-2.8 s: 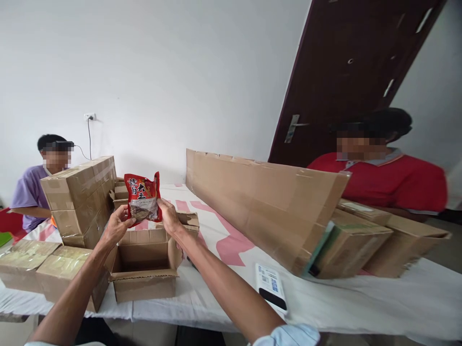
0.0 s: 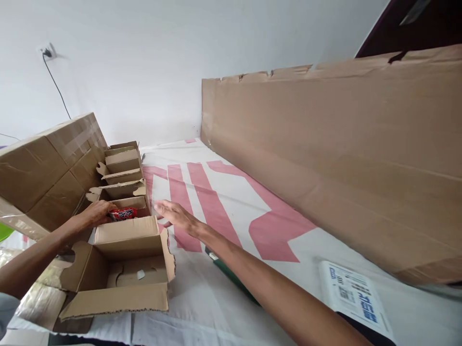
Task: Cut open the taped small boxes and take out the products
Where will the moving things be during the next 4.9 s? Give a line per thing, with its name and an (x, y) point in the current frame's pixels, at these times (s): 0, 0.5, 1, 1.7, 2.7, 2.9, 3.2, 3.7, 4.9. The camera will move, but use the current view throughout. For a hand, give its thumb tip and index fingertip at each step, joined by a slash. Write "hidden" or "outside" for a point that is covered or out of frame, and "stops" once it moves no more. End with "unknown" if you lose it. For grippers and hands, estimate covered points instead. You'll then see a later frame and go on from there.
red snack packet: (123, 213) (131, 218) (134, 213) (129, 193) (126, 208) (131, 208) hidden hidden hidden
small open cardboard box: (123, 269) (139, 276) (163, 273) (159, 270) (150, 258) (162, 267) (166, 270) (129, 215) (118, 195)
small open cardboard box: (121, 200) (121, 200) (124, 193) (123, 178) (122, 180) (120, 168) stops
left hand: (114, 218)/(116, 215) (120, 221)/(125, 210) (124, 215)/(134, 197) (123, 195)/(133, 179) (118, 206)/(128, 188) (127, 224)/(133, 211) unknown
right hand: (153, 208)/(150, 203) (178, 246)/(181, 244) (223, 255)/(197, 224) (191, 298)/(201, 232) (177, 296)/(193, 228) (190, 300)/(204, 231) (197, 294)/(202, 233) (152, 229)/(152, 192) (190, 212)/(189, 187)

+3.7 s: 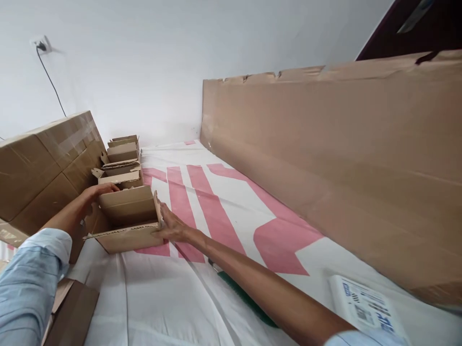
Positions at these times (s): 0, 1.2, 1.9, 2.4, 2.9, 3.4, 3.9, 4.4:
small open cardboard box: (126, 221) (114, 199) (114, 193) (107, 204) (96, 219) stops
green utility knife: (242, 294) (242, 294) (227, 275) (232, 274) (233, 278) (234, 281) (215, 295) (170, 314)
small taped cardboard box: (72, 312) (72, 312) (72, 312) (72, 312) (94, 318) (116, 325) (111, 329) (124, 323)
left hand: (120, 198)/(122, 198) (119, 208)/(120, 202) (117, 207)/(117, 196) (99, 217)/(104, 203) unknown
right hand: (150, 238)/(151, 197) (193, 219)/(192, 192) (233, 289)/(228, 276) (240, 278)/(236, 275) (237, 281)/(237, 278) (237, 284)/(239, 286) (211, 294)/(212, 288) (169, 319)/(168, 302)

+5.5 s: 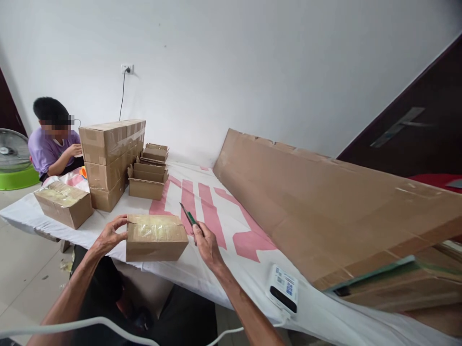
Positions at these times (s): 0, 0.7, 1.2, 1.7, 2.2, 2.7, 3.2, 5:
green utility knife: (191, 219) (159, 225) (148, 223) (159, 219) (167, 219) (191, 215) (158, 222) (174, 224)
right hand: (192, 224)/(187, 225) (158, 226)/(153, 227) (148, 222)/(152, 225) (162, 218)/(167, 221) (174, 215)/(181, 222) (195, 215)/(191, 220) (161, 221)/(158, 225) (182, 225)/(187, 228)

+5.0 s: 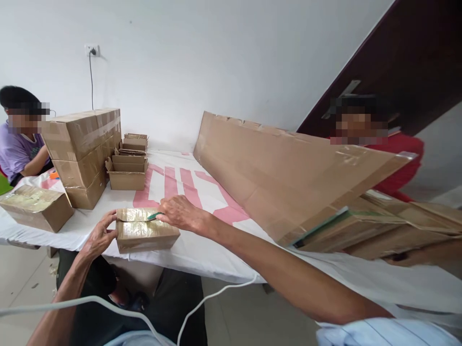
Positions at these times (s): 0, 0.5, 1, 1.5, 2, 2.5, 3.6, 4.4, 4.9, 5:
green utility knife: (154, 216) (167, 218) (169, 215) (171, 214) (181, 217) (199, 221) (212, 233) stops
small taped cardboard box: (147, 231) (152, 235) (154, 235) (158, 238) (159, 238) (159, 235) (144, 231) (137, 228) stops
left hand: (121, 232)/(124, 223) (124, 230)/(127, 227) (130, 224)/(128, 226) (138, 223)/(140, 222) (136, 225)/(141, 223) (135, 225)/(139, 222) (125, 239)/(122, 208) (105, 214)/(104, 201) (115, 226)/(107, 216) (118, 229)/(109, 216)
right hand: (161, 215)/(167, 217) (170, 217)/(176, 220) (169, 216)/(176, 219) (171, 211)/(171, 213) (186, 219)/(192, 224) (198, 224)/(205, 231) (162, 228)/(167, 205) (176, 214)/(173, 201) (165, 225)/(161, 206) (172, 221)/(167, 204)

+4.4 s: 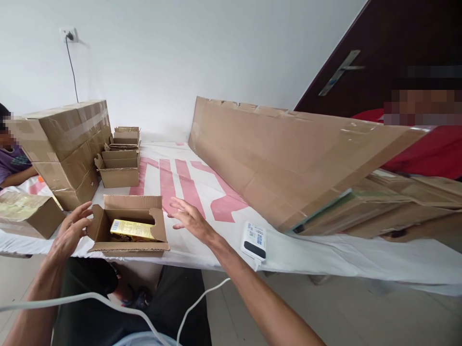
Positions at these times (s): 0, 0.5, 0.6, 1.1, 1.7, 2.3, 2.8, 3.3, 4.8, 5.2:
yellow snack box: (132, 230) (132, 230) (132, 230) (132, 230) (130, 226) (129, 214) (118, 190) (120, 187) (119, 174) (117, 162)
left hand: (93, 218)/(92, 203) (106, 229)/(97, 219) (109, 232)/(100, 218) (116, 244)/(107, 217) (116, 245)/(106, 216) (115, 214)/(108, 193) (110, 196)/(108, 195) (114, 193)/(112, 194) (117, 187)/(114, 186) (113, 175)/(112, 171)
right hand: (170, 211)/(166, 196) (158, 224)/(154, 203) (165, 218)/(160, 201) (163, 220)/(156, 213) (147, 224)/(145, 217) (139, 199)/(137, 185) (135, 194)/(137, 180) (131, 193)/(131, 180) (132, 178)/(128, 164) (134, 168)/(131, 150)

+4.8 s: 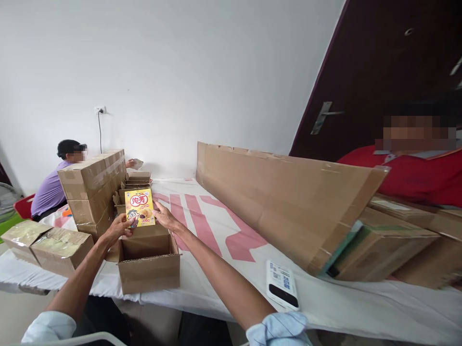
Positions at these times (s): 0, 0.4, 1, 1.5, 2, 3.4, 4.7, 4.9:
small taped cardboard box: (148, 260) (148, 260) (150, 259) (169, 250) (180, 247) (165, 239) (182, 244) (185, 241)
yellow snack box: (139, 208) (138, 198) (133, 182) (132, 204) (133, 220) stops
left hand: (137, 219)/(134, 218) (135, 209)/(133, 205) (125, 196)/(119, 184) (122, 211)/(120, 202) (124, 221)/(128, 214) (148, 256)/(147, 250) (206, 261)/(206, 264) (194, 256)/(198, 259)
right hand: (150, 211)/(146, 200) (151, 203)/(149, 188) (156, 239)/(153, 220) (190, 236)/(188, 239) (201, 228)/(193, 233) (176, 211)/(183, 223) (201, 266)/(200, 266) (209, 267)/(210, 268)

